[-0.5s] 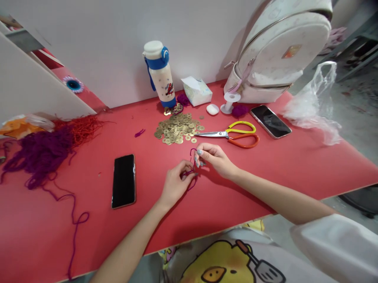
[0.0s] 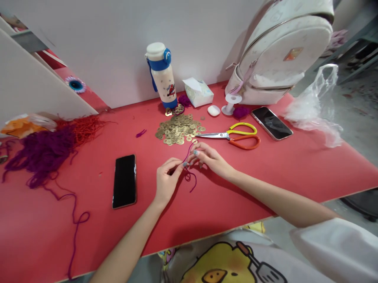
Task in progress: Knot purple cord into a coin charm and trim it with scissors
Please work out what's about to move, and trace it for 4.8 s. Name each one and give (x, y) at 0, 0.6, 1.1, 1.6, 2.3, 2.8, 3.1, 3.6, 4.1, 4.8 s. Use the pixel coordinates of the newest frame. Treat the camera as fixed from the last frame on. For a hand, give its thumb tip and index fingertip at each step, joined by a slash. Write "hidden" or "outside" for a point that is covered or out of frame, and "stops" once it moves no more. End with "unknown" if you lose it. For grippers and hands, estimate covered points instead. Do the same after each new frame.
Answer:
purple cord coin charm: (186, 167) (186, 165) (186, 169) (190, 173) (176, 163) (183, 167) (187, 165) (189, 164) (189, 164) (189, 167)
left hand: (186, 163)/(187, 168) (184, 165)/(184, 166) (181, 168)/(186, 170) (189, 171)/(192, 173) (174, 158)/(176, 159) (182, 164)/(184, 166) (186, 164)/(188, 164) (187, 165)/(191, 165) stops
right hand: (193, 153)/(194, 153) (190, 167)/(189, 171) (188, 169)/(187, 172) (195, 153)/(203, 165) (187, 176)/(178, 168) (186, 179)/(188, 187) (191, 167)/(193, 175) (195, 154)/(195, 163) (195, 154)/(193, 160) (190, 164)/(192, 165)

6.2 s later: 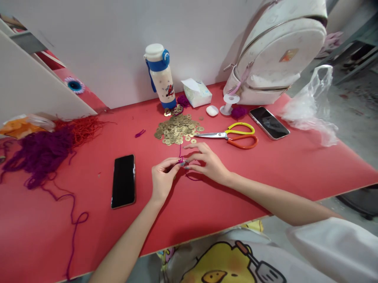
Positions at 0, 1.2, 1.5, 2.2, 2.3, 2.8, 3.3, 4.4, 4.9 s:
purple cord coin charm: (181, 161) (186, 167) (186, 167) (187, 167) (186, 167) (185, 164) (183, 161) (192, 173) (177, 162)
left hand: (181, 163)/(183, 161) (187, 168)/(187, 166) (189, 168)/(181, 170) (188, 168)/(182, 173) (187, 167)/(181, 172) (186, 165)/(185, 165) (182, 163)/(183, 166) (191, 172)/(193, 176) (175, 159)/(175, 159)
right hand: (187, 167)/(186, 165) (191, 158)/(191, 164) (191, 158)/(192, 163) (196, 150)/(197, 157) (200, 147)/(200, 153) (200, 144)/(202, 141) (186, 169)/(184, 172) (193, 157)/(201, 167) (193, 156)/(187, 162)

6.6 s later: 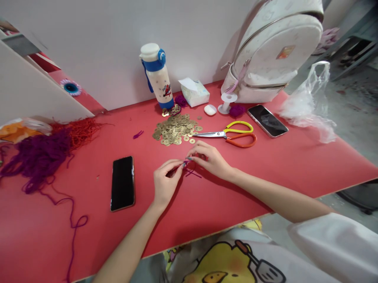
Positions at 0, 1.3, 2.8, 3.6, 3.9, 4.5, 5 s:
right hand: (191, 157)/(188, 159) (187, 163)/(189, 163) (189, 168)/(185, 168) (192, 153)/(190, 162) (197, 147)/(194, 152) (183, 171)/(181, 169) (187, 167)/(184, 170)

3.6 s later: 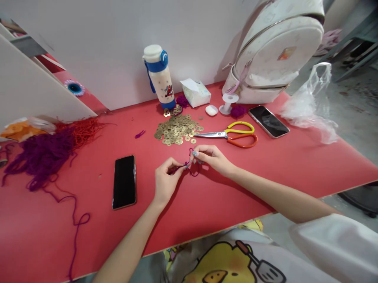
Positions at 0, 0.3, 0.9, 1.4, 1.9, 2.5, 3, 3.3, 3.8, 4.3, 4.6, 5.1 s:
left hand: (186, 165)/(183, 169) (186, 165)/(184, 166) (184, 163)/(184, 164) (181, 162)/(180, 163) (190, 170)/(190, 172) (183, 165)/(183, 168) (179, 160)/(178, 162) (178, 160)/(177, 162) (184, 164)/(185, 166) (179, 157)/(178, 164) (188, 167)/(188, 170) (182, 165)/(184, 168)
right hand: (194, 152)/(192, 161) (198, 146)/(195, 151) (184, 171)/(183, 168) (188, 166)/(185, 170) (190, 164)/(189, 168) (187, 169)/(187, 173) (193, 159)/(192, 164) (188, 173)/(187, 175) (193, 155)/(195, 162) (196, 161)/(195, 165) (193, 167)/(190, 170) (187, 169)/(187, 174)

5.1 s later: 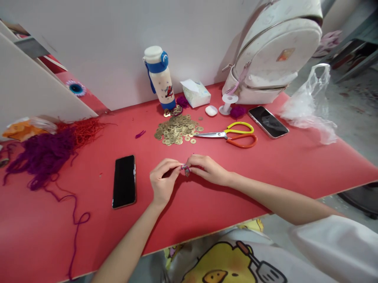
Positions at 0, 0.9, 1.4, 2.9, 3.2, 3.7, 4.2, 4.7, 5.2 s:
right hand: (187, 168)/(187, 174) (200, 139)/(195, 148) (182, 179)/(181, 174) (181, 180)/(182, 178) (186, 170)/(185, 175) (193, 155)/(192, 161) (193, 153)/(193, 159) (188, 163)/(188, 161) (186, 166)/(188, 162)

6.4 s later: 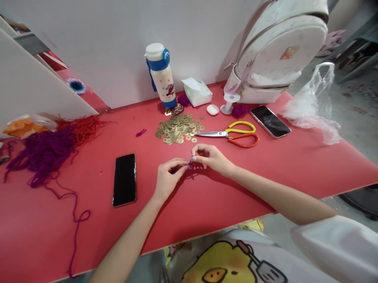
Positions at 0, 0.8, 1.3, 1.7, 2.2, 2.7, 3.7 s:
purple cord coin charm: (190, 164) (182, 161) (185, 164) (186, 164) (188, 163) (183, 163) (185, 167)
left hand: (187, 165)/(190, 165) (182, 161)/(182, 160) (188, 165)/(185, 164) (187, 164)/(185, 164) (187, 164)/(188, 163) (182, 160)/(182, 162) (181, 163)/(183, 167)
right hand: (189, 159)/(194, 158) (187, 165)/(188, 165) (187, 166)/(188, 168) (192, 156)/(193, 165) (200, 143)/(199, 144) (184, 169)/(183, 165) (185, 172)/(189, 175)

